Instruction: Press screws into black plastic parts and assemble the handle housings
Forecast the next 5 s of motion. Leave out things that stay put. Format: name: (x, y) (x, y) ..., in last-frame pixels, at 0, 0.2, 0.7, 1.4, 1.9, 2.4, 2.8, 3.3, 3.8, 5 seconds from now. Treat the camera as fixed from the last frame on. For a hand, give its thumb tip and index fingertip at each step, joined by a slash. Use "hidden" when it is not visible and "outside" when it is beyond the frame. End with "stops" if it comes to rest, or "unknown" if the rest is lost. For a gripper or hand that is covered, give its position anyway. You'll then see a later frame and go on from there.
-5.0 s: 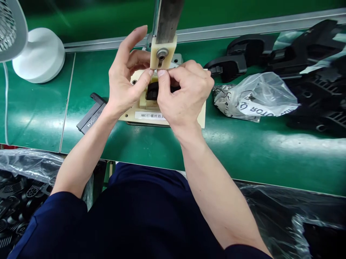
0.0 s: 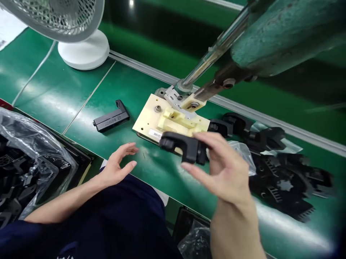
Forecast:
black curved plastic handle part with knob: (185, 145) (164, 170) (157, 167) (159, 167) (159, 177) (169, 165) (158, 163) (145, 178) (149, 206) (123, 207)
black L-shaped Bosch housing: (112, 119) (112, 119) (112, 119) (112, 119) (118, 111) (123, 159) (132, 176) (117, 203) (108, 199) (109, 203)
left hand: (135, 162)/(137, 144) (142, 180)/(143, 146) (146, 172)/(151, 155) (146, 187)/(148, 195) (116, 117)/(113, 105) (117, 164)/(117, 148) (127, 181)/(135, 162) (117, 211)/(120, 172) (116, 193)/(113, 205) (123, 212)/(115, 203)
right hand: (181, 160)/(190, 134) (163, 184)/(171, 158) (158, 177)/(168, 156) (167, 173)/(157, 156) (165, 180)/(150, 177) (155, 171)/(158, 153) (145, 169)/(148, 160) (128, 197)/(135, 180) (144, 202)/(146, 211) (127, 213)/(127, 219)

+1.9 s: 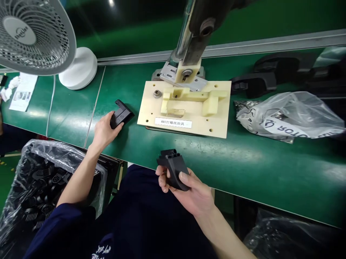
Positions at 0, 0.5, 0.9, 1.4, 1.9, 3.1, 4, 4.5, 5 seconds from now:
black curved plastic handle part with knob: (174, 169) (183, 153) (172, 154) (164, 174) (178, 203) (154, 208) (151, 202) (145, 196) (143, 219)
black L-shaped Bosch housing: (121, 115) (136, 159) (148, 174) (141, 204) (134, 201) (137, 206) (136, 207) (134, 209) (134, 198)
left hand: (121, 121)/(114, 111) (132, 165)/(123, 150) (146, 180)/(143, 159) (144, 213)/(133, 173) (137, 194)/(141, 207) (150, 213)/(143, 205) (149, 201)/(145, 213) (143, 189)/(143, 210) (145, 190)/(137, 198)
right hand: (180, 171)/(165, 171) (166, 163)/(167, 143) (157, 163)/(161, 154) (148, 197)/(154, 178) (170, 200)/(177, 210) (160, 214)/(161, 220) (163, 207)/(165, 216) (158, 208)/(158, 218) (145, 230)/(152, 232)

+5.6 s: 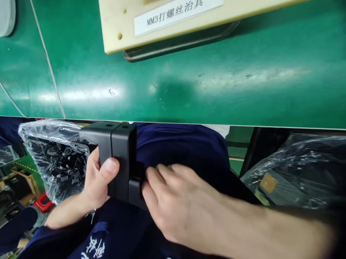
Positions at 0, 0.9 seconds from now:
black curved plastic handle part with knob: (131, 167) (178, 81)
black L-shaped Bosch housing: (105, 155) (122, 99)
left hand: (113, 155)/(121, 154) (145, 120)/(142, 111)
right hand: (156, 191)/(158, 197) (143, 145)/(147, 108)

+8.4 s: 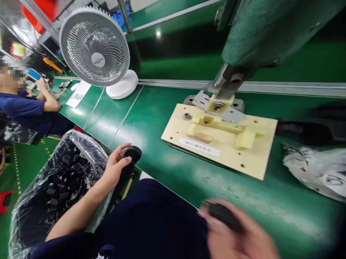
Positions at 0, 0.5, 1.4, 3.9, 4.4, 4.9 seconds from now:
black curved plastic handle part: (129, 160) (158, 175) (238, 140) (216, 127) stops
black star knob with bolt: (223, 216) (166, 195) (223, 143) (203, 128) stops
small metal screw: hidden hidden hidden hidden (179, 167) (182, 176)
left hand: (131, 155)/(129, 144) (157, 179)/(158, 158) (179, 194)/(182, 169) (187, 177)/(190, 172) (185, 167)/(176, 161) (184, 170)/(176, 162)
right hand: (179, 201)/(179, 188) (161, 199)/(161, 186) (211, 145)/(226, 129) unknown

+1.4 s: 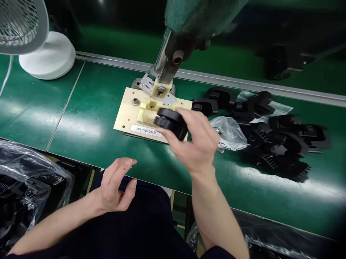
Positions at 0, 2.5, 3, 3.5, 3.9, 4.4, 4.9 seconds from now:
black curved plastic handle part: (175, 120) (159, 109) stops
black star knob with bolt: (164, 124) (148, 110) (148, 110) (148, 110) (148, 110) (148, 110) hidden
small metal screw: hidden hidden (132, 150) (135, 158) (136, 158) (145, 132) (157, 100)
left hand: (133, 179)/(132, 161) (139, 158)/(142, 149) (137, 150)/(130, 145) (136, 153)/(130, 145) (132, 157)/(132, 148) (138, 119)/(139, 103) (155, 98)/(154, 80)

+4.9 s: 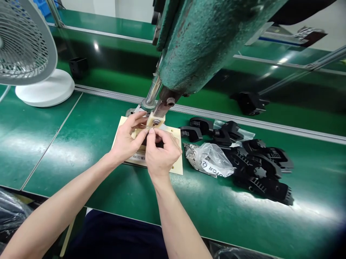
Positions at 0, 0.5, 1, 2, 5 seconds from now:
left hand: (148, 127)/(146, 112) (149, 126)/(146, 110) (150, 125)/(150, 107) (152, 125)/(149, 106) (118, 132)/(116, 112)
right hand: (153, 128)/(148, 130) (156, 127)/(151, 130) (158, 124)/(154, 130) (157, 125)/(152, 131) (162, 227)/(169, 244)

